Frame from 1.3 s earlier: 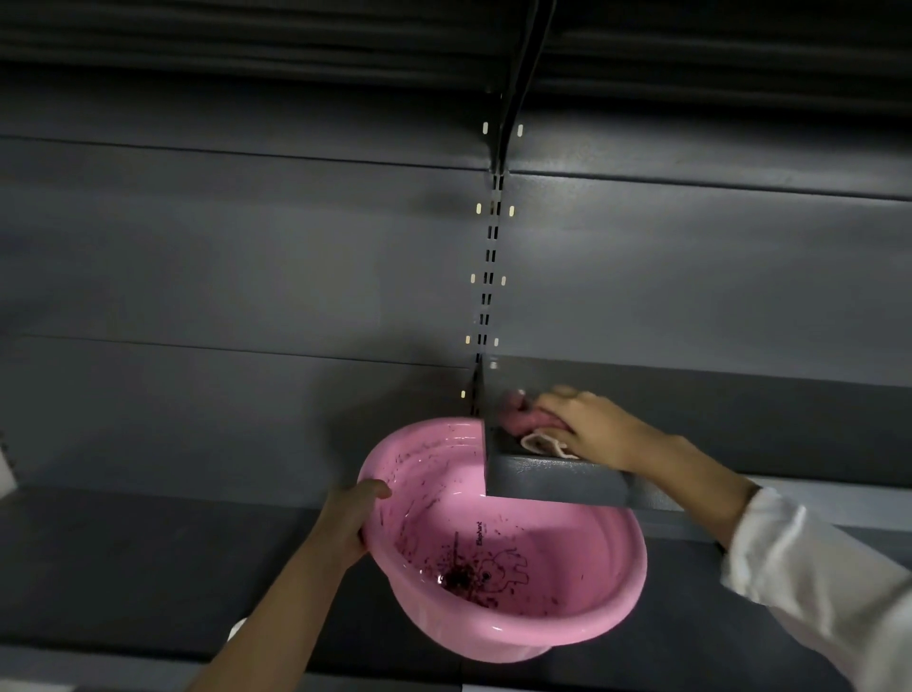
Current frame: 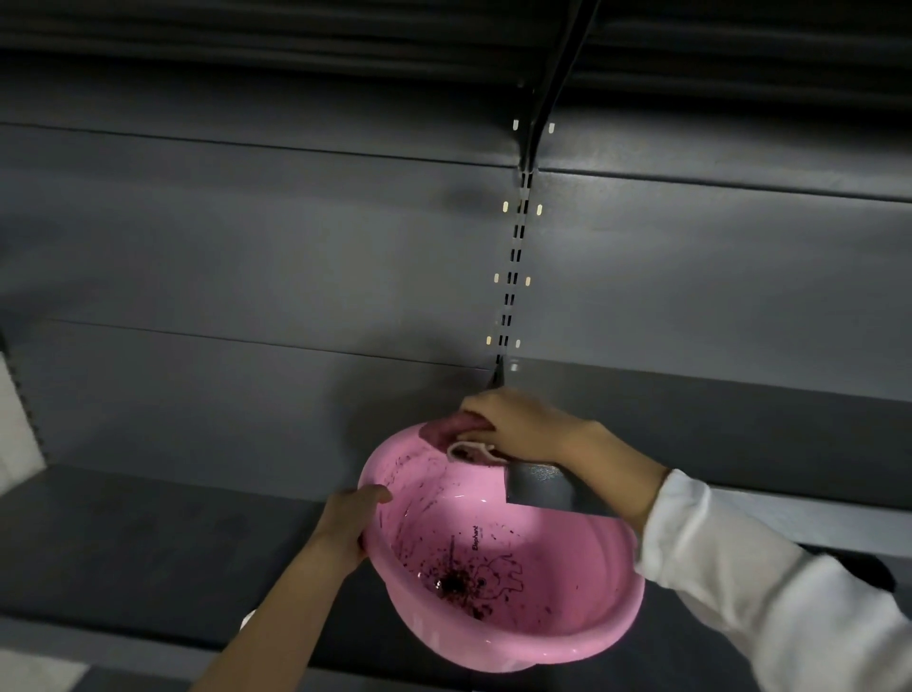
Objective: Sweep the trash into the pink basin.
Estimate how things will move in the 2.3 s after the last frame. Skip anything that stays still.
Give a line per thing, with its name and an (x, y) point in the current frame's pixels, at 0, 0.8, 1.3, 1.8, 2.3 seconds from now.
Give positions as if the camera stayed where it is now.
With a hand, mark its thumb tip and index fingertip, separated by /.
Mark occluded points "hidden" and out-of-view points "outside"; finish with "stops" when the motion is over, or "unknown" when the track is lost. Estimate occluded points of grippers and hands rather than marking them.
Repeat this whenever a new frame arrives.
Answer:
pink plastic basin: (500, 554) (432, 572) stops
dark pink cleaning cloth: (460, 434) (413, 547) (448, 573) (444, 582) (426, 574)
left hand: (389, 503)/(397, 500) (336, 562)/(346, 555) (342, 561)/(348, 547) (339, 566)/(341, 556) (352, 553)/(342, 507)
right hand: (464, 430)/(469, 427) (417, 537)/(418, 520) (443, 555)/(450, 553) (435, 566)/(441, 555) (434, 566)/(441, 537)

